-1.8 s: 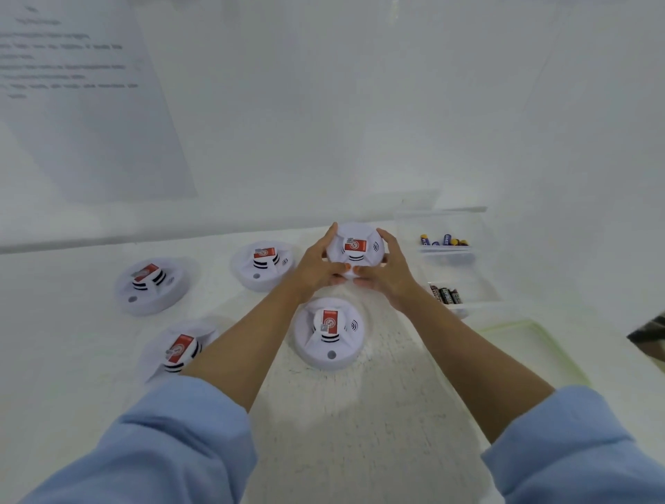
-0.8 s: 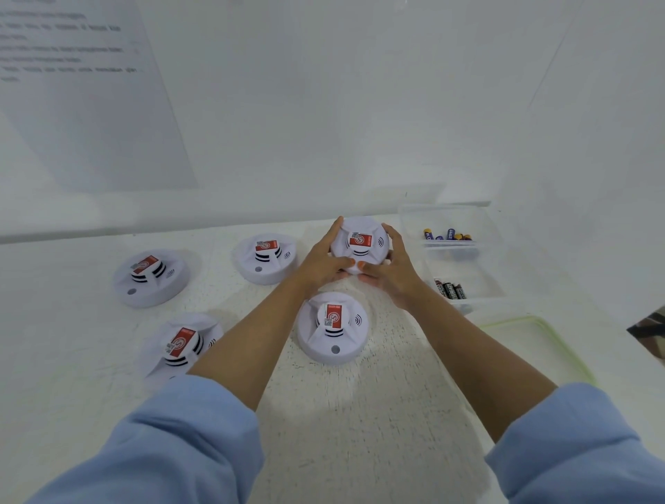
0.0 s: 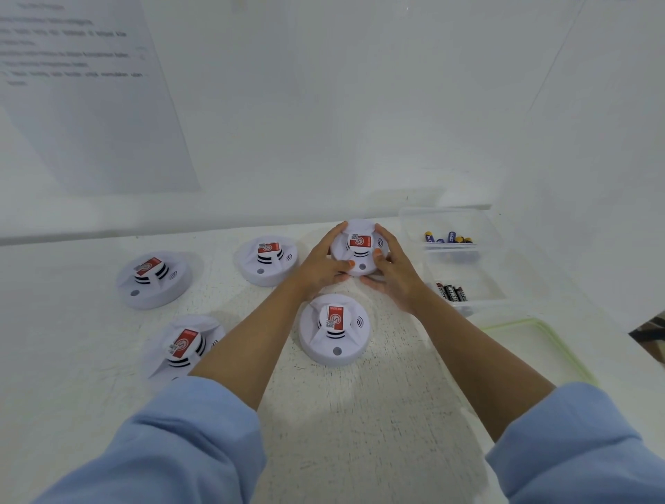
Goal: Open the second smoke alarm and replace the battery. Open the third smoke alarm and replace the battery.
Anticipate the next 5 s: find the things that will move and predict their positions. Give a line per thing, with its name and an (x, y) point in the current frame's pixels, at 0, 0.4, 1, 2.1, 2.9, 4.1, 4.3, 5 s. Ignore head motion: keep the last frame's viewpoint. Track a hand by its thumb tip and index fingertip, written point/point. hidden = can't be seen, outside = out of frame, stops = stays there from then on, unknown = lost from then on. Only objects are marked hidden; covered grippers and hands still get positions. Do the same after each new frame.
white round smoke alarm: (268, 259) (268, 259) (268, 259) (268, 259) (268, 259) (269, 258) (270, 256) (407, 206)
left hand: (355, 264)/(348, 226) (356, 263)/(349, 227) (357, 264)/(348, 226) (355, 261)/(342, 227) (355, 261)/(342, 235) (269, 288)/(256, 242) (266, 287)/(256, 238) (411, 242)/(388, 164)
right hand: (372, 249)/(373, 228) (372, 248)/(373, 228) (371, 248)/(371, 229) (373, 246)/(371, 228) (379, 254)/(372, 236) (266, 287)/(290, 239) (268, 285)/(290, 239) (414, 234)/(413, 176)

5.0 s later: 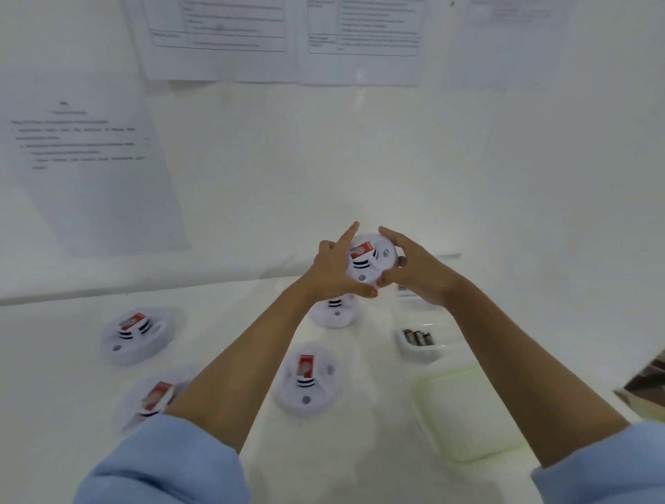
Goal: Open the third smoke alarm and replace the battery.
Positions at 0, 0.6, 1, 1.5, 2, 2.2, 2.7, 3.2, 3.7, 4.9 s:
white round smoke alarm: (370, 259) (423, 259) (417, 269) (412, 274) (412, 274) (410, 273) (410, 277) (411, 277) (415, 278) (410, 297)
white mounting plate cover: hidden (430, 257) (418, 268) (413, 273) (416, 272) (414, 273) (413, 276) (414, 276) (419, 277) (446, 305)
left hand: (376, 291)/(353, 223) (441, 303)/(410, 236) (434, 314)/(399, 243) (427, 310)/(395, 248) (434, 310)/(409, 248) (425, 311)/(408, 249) (425, 316)/(404, 252) (423, 314)/(408, 250) (425, 317)/(412, 251) (435, 343)/(398, 270)
right hand: (376, 284)/(374, 232) (439, 263)/(421, 260) (425, 278)/(429, 257) (423, 284)/(426, 257) (421, 294)/(407, 248) (420, 298)/(406, 252) (423, 305)/(406, 257) (422, 297)/(400, 249) (434, 304)/(417, 260) (461, 330)/(440, 284)

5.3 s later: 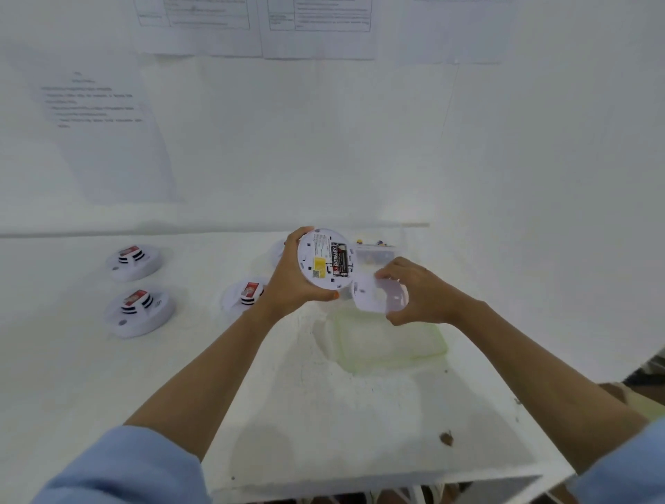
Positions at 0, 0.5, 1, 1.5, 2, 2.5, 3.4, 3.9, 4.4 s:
white round smoke alarm: (325, 259) (329, 271) (339, 245) (343, 235) (347, 230) stops
white mounting plate cover: (379, 294) (375, 330) stops
black AA battery: (336, 259) (340, 272) (350, 245) (354, 232) (358, 229) (357, 227) (362, 230) (374, 276) (371, 280)
black AA battery: (343, 260) (348, 273) (358, 245) (360, 232) (364, 229) (363, 227) stops
left hand: (338, 297)/(316, 234) (346, 311)/(318, 245) (354, 283)/(329, 222) (357, 268)/(339, 216) (361, 261)/(343, 212) (358, 260)/(342, 210) (356, 263)/(336, 211) stops
right hand: (390, 319)/(376, 279) (371, 305)/(367, 278) (349, 255)/(342, 228) (355, 245)/(355, 236) (360, 241)/(354, 227) (368, 240)/(365, 236) (360, 250)/(362, 222) (380, 286)/(373, 271) (373, 213)/(374, 210)

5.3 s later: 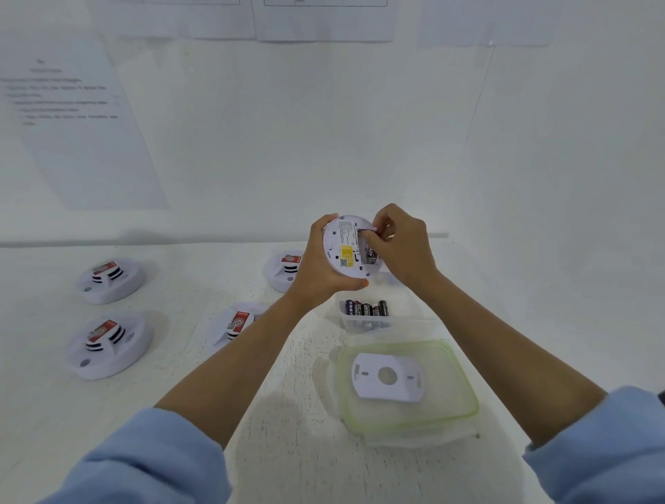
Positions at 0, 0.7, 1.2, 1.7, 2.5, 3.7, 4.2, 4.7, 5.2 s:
white round smoke alarm: (351, 246) (341, 236) (331, 218) (330, 221) (336, 222) (343, 216) (337, 222) (332, 224) (342, 224)
black AA battery: (371, 253) (395, 308) stops
blue and yellow AA battery: hidden hidden hidden (365, 257) (348, 222) (352, 216) (345, 222) (341, 223) (352, 224)
blue and yellow AA battery: hidden hidden hidden hidden hidden (374, 257) (373, 260) (371, 200) (359, 205)
left hand: (366, 284)/(341, 221) (355, 273)/(327, 215) (345, 254)/(316, 202) (342, 254)/(314, 204) (354, 260)/(324, 204) (354, 253)/(330, 198) (348, 257)/(323, 204) (343, 262)/(319, 206) (352, 262)/(328, 203)
right hand: (369, 232)/(375, 230) (395, 301)/(394, 294) (361, 258)/(371, 251) (360, 253)/(359, 246) (354, 231)/(353, 226) (372, 203)/(362, 214) (378, 261)/(373, 264) (366, 198)/(372, 190) (350, 216)/(349, 189)

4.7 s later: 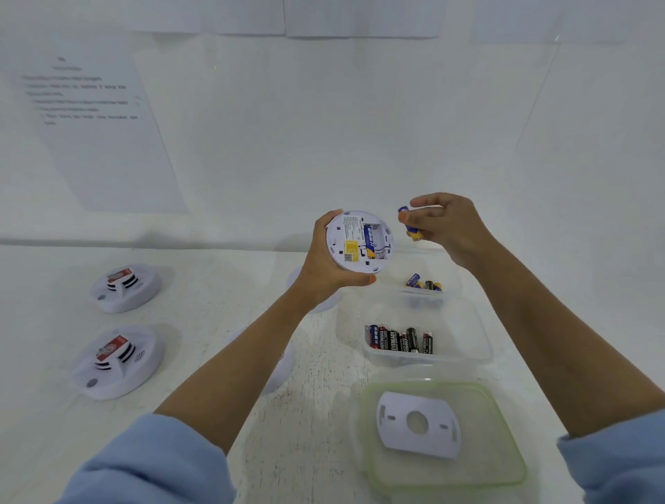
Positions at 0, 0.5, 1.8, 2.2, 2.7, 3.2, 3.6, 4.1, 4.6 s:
white round smoke alarm: (359, 242) (372, 245) (363, 267) (353, 303) (352, 332) (364, 308) (360, 279) (358, 271) (356, 271)
white mounting plate cover: (418, 424) (418, 424) (418, 424) (418, 424) (411, 423) (387, 304) (367, 279) (363, 270) (360, 270)
blue and yellow AA battery: (369, 241) (383, 245) (377, 268) (365, 302) (367, 331) (386, 305) hidden hidden hidden
blue and yellow AA battery: (409, 223) (396, 230) (385, 279) (378, 330) (387, 366) (404, 341) hidden hidden hidden
left hand: (370, 285)/(346, 221) (381, 289)/(356, 220) (377, 322)/(350, 241) (375, 363)/(338, 269) (373, 395)/(330, 297) (397, 368)/(378, 269) (379, 336)/(353, 245) (370, 322)/(353, 241) (370, 321)/(346, 243)
right hand: (400, 216)/(407, 207) (382, 237)/(381, 206) (394, 260)/(389, 239) (416, 410)/(410, 382) (413, 454)/(405, 393) (390, 341)/(377, 271) (366, 308)/(353, 249) (365, 295)/(352, 244) (360, 292)/(353, 245)

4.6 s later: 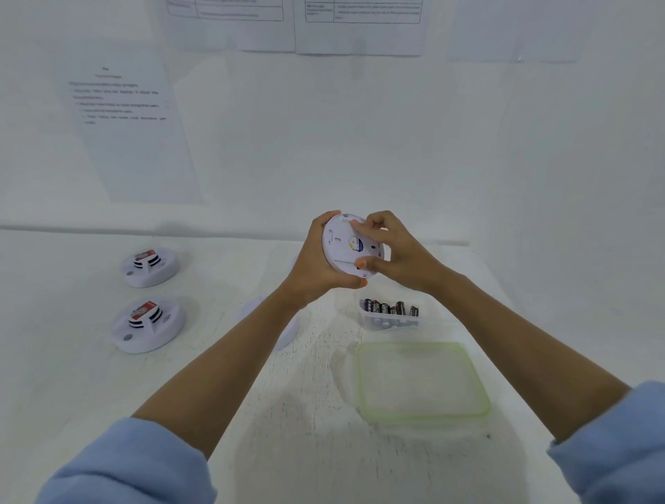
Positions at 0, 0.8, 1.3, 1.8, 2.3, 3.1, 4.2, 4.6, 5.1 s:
white round smoke alarm: (352, 245) (320, 238) (269, 233) (229, 249) (231, 255) stops
white mounting plate cover: (355, 244) (331, 236) hidden hidden hidden hidden hidden hidden hidden
left hand: (363, 284)/(344, 222) (342, 268)/(325, 204) (258, 238)/(242, 199) (225, 264)/(229, 233) (225, 267)/(229, 239) (228, 268)/(231, 240) (222, 272)/(229, 243) stops
right hand: (355, 262)/(350, 225) (323, 241)/(318, 215) (272, 233)/(279, 213) (221, 262)/(223, 243) (223, 272)/(238, 263) (221, 274)/(239, 257) (231, 268)/(238, 243) stops

